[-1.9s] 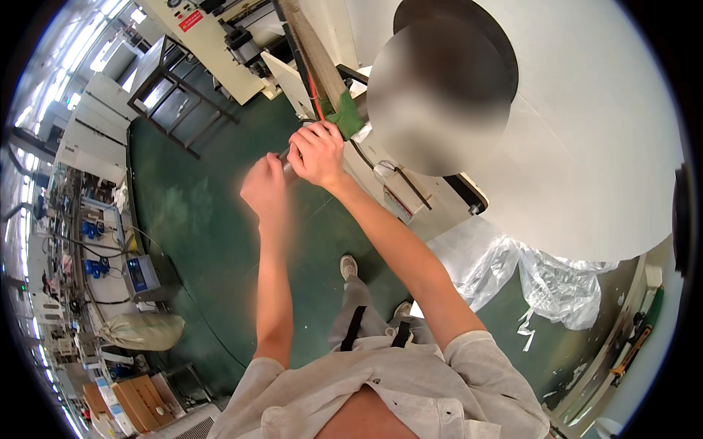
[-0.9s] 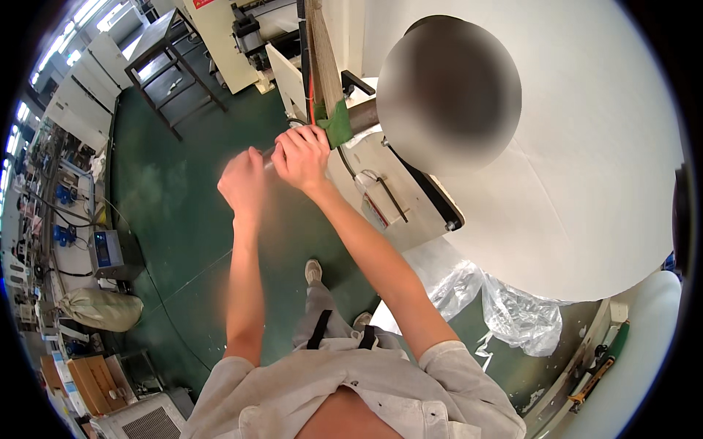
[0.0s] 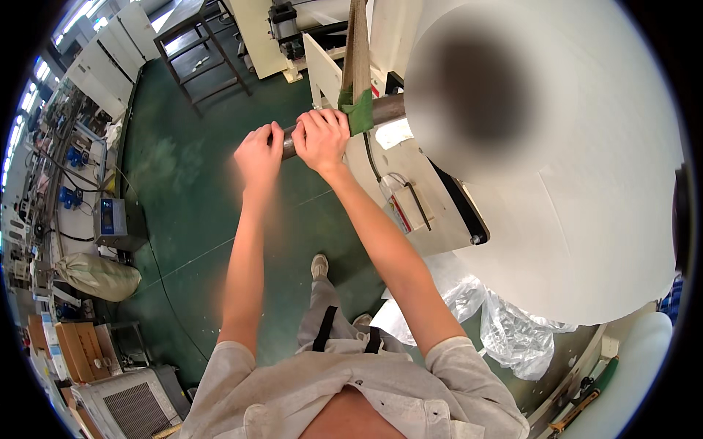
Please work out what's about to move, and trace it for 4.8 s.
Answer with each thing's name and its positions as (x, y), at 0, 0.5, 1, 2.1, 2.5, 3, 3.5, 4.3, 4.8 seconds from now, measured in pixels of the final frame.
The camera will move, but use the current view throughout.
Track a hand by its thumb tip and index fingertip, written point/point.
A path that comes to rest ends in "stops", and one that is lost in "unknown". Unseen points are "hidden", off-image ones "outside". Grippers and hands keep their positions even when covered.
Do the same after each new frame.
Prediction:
steel roll shaft: (382, 110) (393, 110) (393, 115) (386, 112) (402, 112) (395, 113) (397, 114) (394, 120) (396, 114)
left hand: (275, 123)/(274, 131) (284, 125)/(282, 132) (289, 128)/(286, 138) (282, 123)/(279, 129) (297, 124)/(294, 131) (298, 125)/(296, 130) (300, 127)/(297, 134) (301, 132)/(296, 146) (298, 134)/(299, 131)
right hand: (301, 124)/(307, 125) (311, 123)/(315, 125) (315, 127)/(320, 129) (308, 122)/(313, 123) (323, 122)/(327, 124) (323, 124)/(327, 125) (325, 124)/(328, 126) (321, 128)/(325, 130) (321, 117)/(327, 123)

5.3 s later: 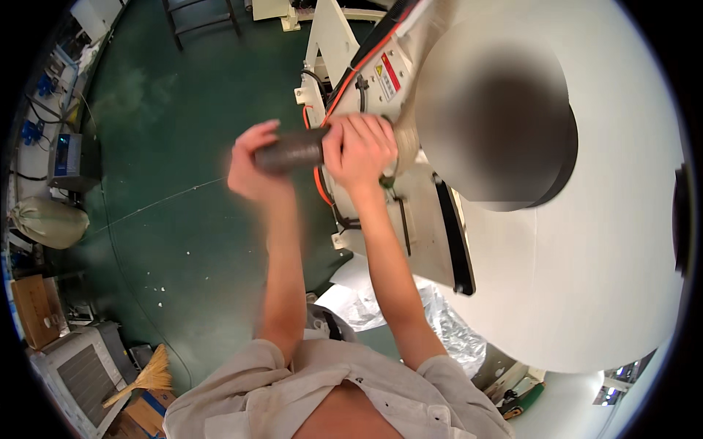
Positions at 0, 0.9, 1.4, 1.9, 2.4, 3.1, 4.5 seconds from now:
steel roll shaft: (351, 145) (365, 173) (340, 125) (389, 143) (351, 176) (449, 227) (449, 227)
beige lifting sling with green loop: (406, 126) (406, 126) (406, 126) (347, 39) (393, 168) (256, 176) (502, 420)
left hand: (242, 146)/(274, 137) (228, 174)/(267, 155) (262, 111)/(285, 115) (291, 97)/(280, 103) (293, 88)/(274, 92) (234, 89)/(250, 86) (334, 361)/(329, 355)
right hand: (338, 125)/(338, 125) (351, 103)/(344, 107) (348, 96)/(349, 102) (367, 130)/(395, 111) (344, 248)/(373, 237) (232, 208)/(241, 189) (290, 403)/(291, 400)

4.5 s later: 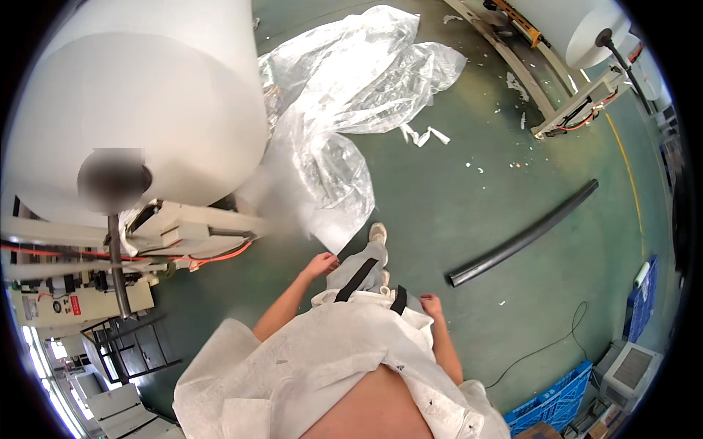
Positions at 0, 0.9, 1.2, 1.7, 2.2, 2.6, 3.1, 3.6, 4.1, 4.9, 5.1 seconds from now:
left hand: (333, 258)/(334, 260) (405, 136)/(402, 139) (335, 85)/(329, 89) (345, 96)/(331, 98) (304, 105)/(288, 108) (365, 121)/(359, 128) (409, 177)/(409, 182) (433, 212)/(432, 216) (408, 284)/(409, 281) (347, 299)/(350, 298) (327, 289)/(329, 289)
right hand: (418, 299)/(420, 296) (490, 201)/(490, 204) (468, 131)/(466, 133) (414, 64)/(412, 66) (376, 107)/(377, 110) (408, 107)/(407, 110) (441, 123)/(441, 126) (406, 127)/(407, 128) (387, 162)/(387, 163) (366, 197)/(367, 197) (429, 193)/(430, 194)

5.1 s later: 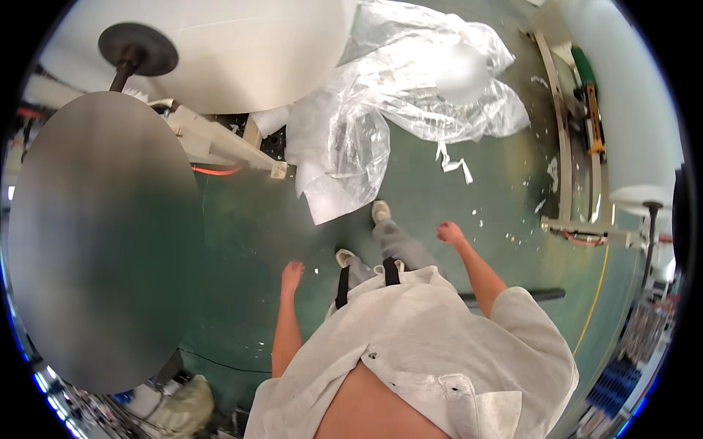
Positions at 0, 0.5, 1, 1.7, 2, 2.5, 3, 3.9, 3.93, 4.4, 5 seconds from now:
large clear plastic wrap: (390, 88) (390, 88) (390, 88) (383, 142) (401, 146) (417, 131) (430, 134) (424, 156) (425, 159) (430, 168) (426, 165)
left hand: (299, 260)/(299, 260) (340, 179)/(337, 176) (324, 151)/(315, 139) (438, 206)/(439, 202) (430, 262)/(432, 257) (426, 268)/(428, 259) (426, 255)/(432, 241) (462, 190)/(448, 190) (460, 193)/(444, 192) (448, 201)/(437, 216) (433, 165)/(432, 171)
right hand: (436, 228)/(436, 228) (428, 256)/(425, 258) (443, 278)/(438, 281) (458, 171)/(451, 178) (447, 199)/(446, 200) (487, 235)/(486, 227) (503, 239)/(498, 234) (505, 266)/(497, 258) (504, 268)/(496, 260) (503, 289)/(493, 285) (489, 283)/(487, 281)

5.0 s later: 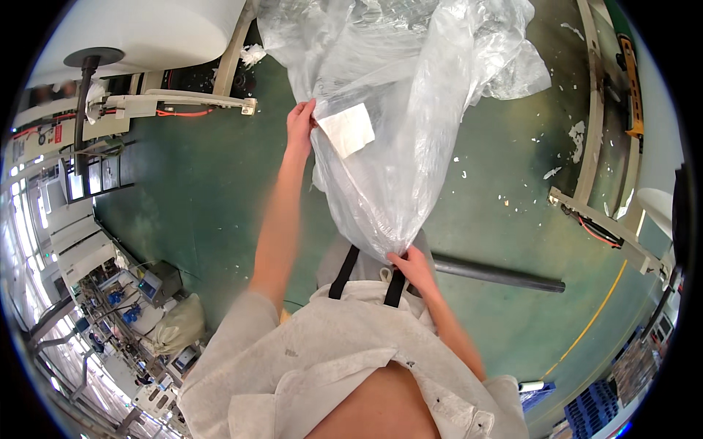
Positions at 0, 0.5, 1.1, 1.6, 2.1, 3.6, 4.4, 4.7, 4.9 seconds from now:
large clear plastic wrap: (390, 99) (374, 106) (359, 129) (363, 101) (390, 97) (486, 136) (505, 339) (497, 395) (501, 407)
left hand: (315, 101)/(316, 108) (344, 146)/(338, 154) (324, 167)/(325, 174) (355, 170)/(341, 177) (375, 185)/(354, 195) (453, 223)/(424, 237) (547, 393)/(523, 397) (531, 438)/outside (534, 437)/outside
right hand: (391, 256)/(397, 252) (362, 159)/(370, 162) (338, 168)/(340, 174) (349, 191)/(354, 197) (374, 206)/(375, 216) (431, 295)/(449, 261) (417, 374)/(419, 371) (438, 409)/(439, 407) (463, 412)/(465, 409)

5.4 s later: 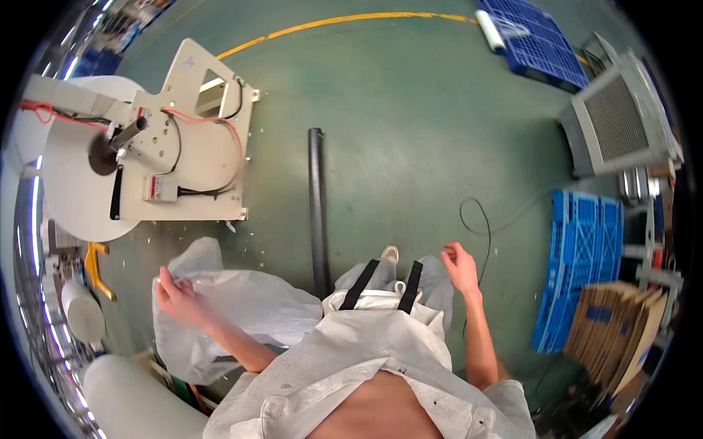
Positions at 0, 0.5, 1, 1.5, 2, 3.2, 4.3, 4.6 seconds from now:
large clear plastic wrap: (225, 307) (303, 154) (356, 73) (389, 5) outside (445, 26) (445, 30) (427, 47)
left hand: (161, 271)/(173, 285) (428, 1)/(426, 17) outside outside outside (469, 25)/(469, 38) (460, 13)/(464, 18) (458, 15)/(464, 24)
right hand: (443, 253)/(446, 247) (447, 93)/(442, 88) (413, 25)/(408, 26) outside outside (451, 6)/(447, 8) (453, 7)/(449, 8) (450, 16)/(449, 17)

